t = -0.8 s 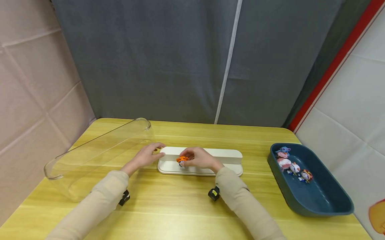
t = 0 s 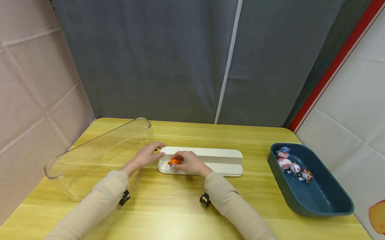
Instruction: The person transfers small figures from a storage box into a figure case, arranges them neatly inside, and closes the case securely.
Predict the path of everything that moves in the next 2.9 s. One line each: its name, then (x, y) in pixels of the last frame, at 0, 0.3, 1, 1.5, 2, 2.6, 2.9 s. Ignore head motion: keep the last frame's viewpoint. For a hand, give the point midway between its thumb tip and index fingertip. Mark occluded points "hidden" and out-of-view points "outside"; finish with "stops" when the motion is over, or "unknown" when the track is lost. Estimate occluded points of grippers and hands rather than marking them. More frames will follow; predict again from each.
right hand: (171, 165) (170, 164) (170, 162) (176, 162) (195, 159) (216, 157) unknown

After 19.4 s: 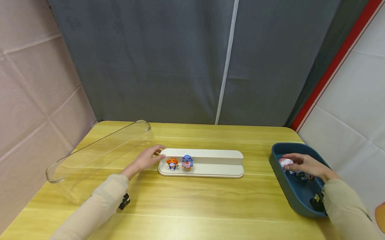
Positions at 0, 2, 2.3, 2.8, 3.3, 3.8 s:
small pink and white figure: (286, 163) (289, 152) (287, 149) (280, 147) (271, 149) hidden
right hand: (288, 162) (293, 150) (291, 147) (283, 145) (272, 146) unknown

